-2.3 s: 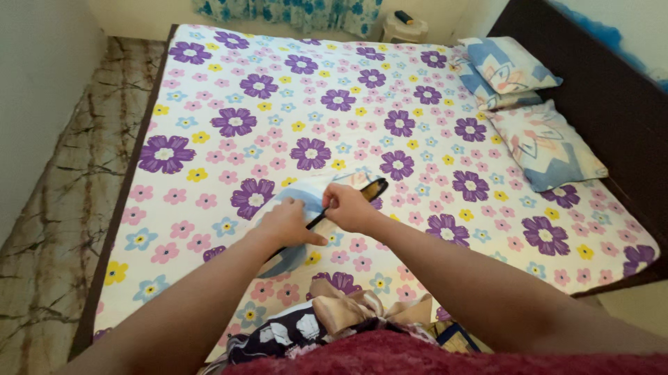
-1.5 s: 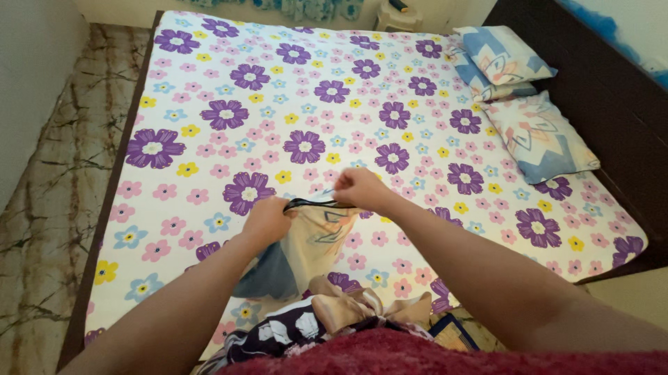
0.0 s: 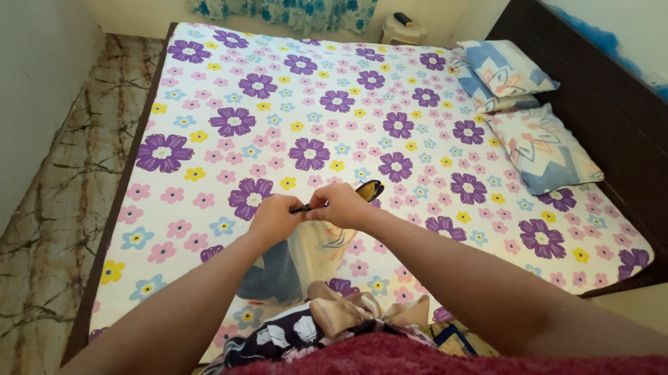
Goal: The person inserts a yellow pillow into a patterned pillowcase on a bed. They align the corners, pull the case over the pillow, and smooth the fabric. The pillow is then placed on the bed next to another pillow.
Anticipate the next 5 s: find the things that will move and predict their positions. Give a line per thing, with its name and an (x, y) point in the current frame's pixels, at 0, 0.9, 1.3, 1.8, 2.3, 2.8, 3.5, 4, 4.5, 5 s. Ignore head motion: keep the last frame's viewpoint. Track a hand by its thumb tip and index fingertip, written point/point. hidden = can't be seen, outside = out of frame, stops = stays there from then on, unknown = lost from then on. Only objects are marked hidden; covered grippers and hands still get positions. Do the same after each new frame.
pillow in blue and cream patterned pillowcase: (301, 250) (296, 254) (294, 254) (296, 256) (296, 256) (297, 259) (299, 263) (303, 265) (307, 261) (308, 259)
left hand: (308, 215)/(302, 211) (310, 217)/(306, 211) (310, 215)/(306, 211) (313, 218)/(310, 212) (314, 219)/(310, 212) (317, 219)/(310, 216) (320, 223)/(312, 220) stops
right hand: (311, 216)/(315, 208) (321, 200)/(318, 201) (319, 205)/(317, 198) (318, 207)/(315, 198) (316, 211)/(319, 209) (315, 214)/(323, 217) (320, 218)/(326, 219) (326, 218)/(332, 224) (374, 204)/(379, 208) (401, 195)/(404, 198)

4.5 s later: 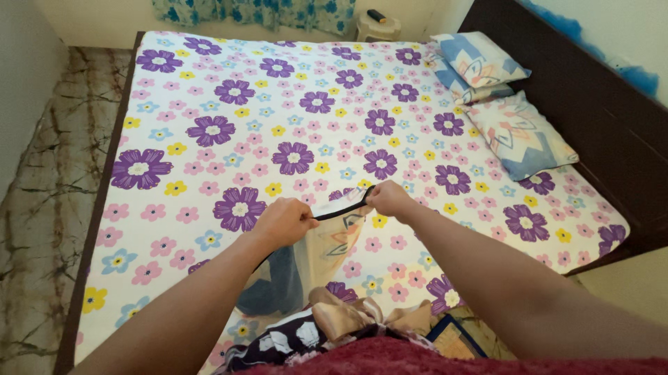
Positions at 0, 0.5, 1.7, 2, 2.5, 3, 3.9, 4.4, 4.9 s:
pillow in blue and cream patterned pillowcase: (304, 260) (305, 258) (328, 257) (344, 254) (394, 211) (403, 182) (352, 199) (350, 234) (346, 256)
left hand: (316, 223)/(308, 222) (316, 223)/(307, 222) (313, 273)/(307, 270) (345, 228)/(346, 232) (373, 155)/(389, 155) (349, 117)/(372, 110) (258, 207)/(264, 216) (319, 208)/(303, 171) (322, 229)/(321, 215)
right hand: (368, 200)/(373, 203) (393, 189)/(397, 191) (399, 166)/(397, 169) (419, 195)/(414, 197) (433, 210)/(410, 230) (443, 205)/(407, 206) (420, 183)/(411, 177) (399, 204)/(390, 197) (408, 234)/(389, 221)

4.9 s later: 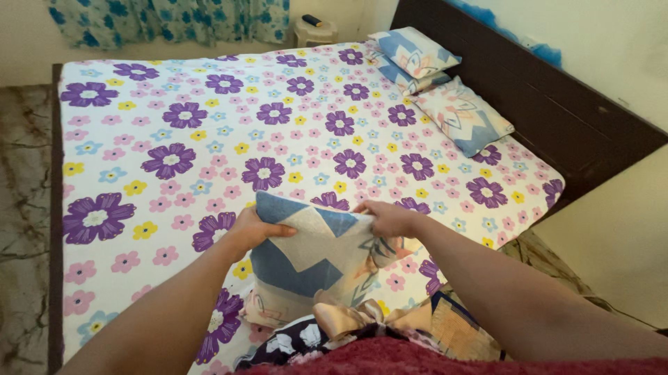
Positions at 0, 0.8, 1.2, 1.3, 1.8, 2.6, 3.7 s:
pillow in blue and cream patterned pillowcase: (318, 258) (303, 256) (290, 234) (288, 227) (281, 234) (268, 203) (284, 219)
left hand: (291, 234)/(289, 219) (280, 233)/(278, 220) (247, 209)/(240, 198) (247, 205)/(240, 194) (285, 199)/(273, 179) (236, 275)/(206, 223) (218, 194)/(244, 192)
right hand: (377, 228)/(357, 217) (372, 245)/(373, 232) (357, 193)/(352, 186) (356, 187)/(351, 179) (298, 219)/(290, 176) (268, 150)/(261, 137) (349, 190)/(332, 218)

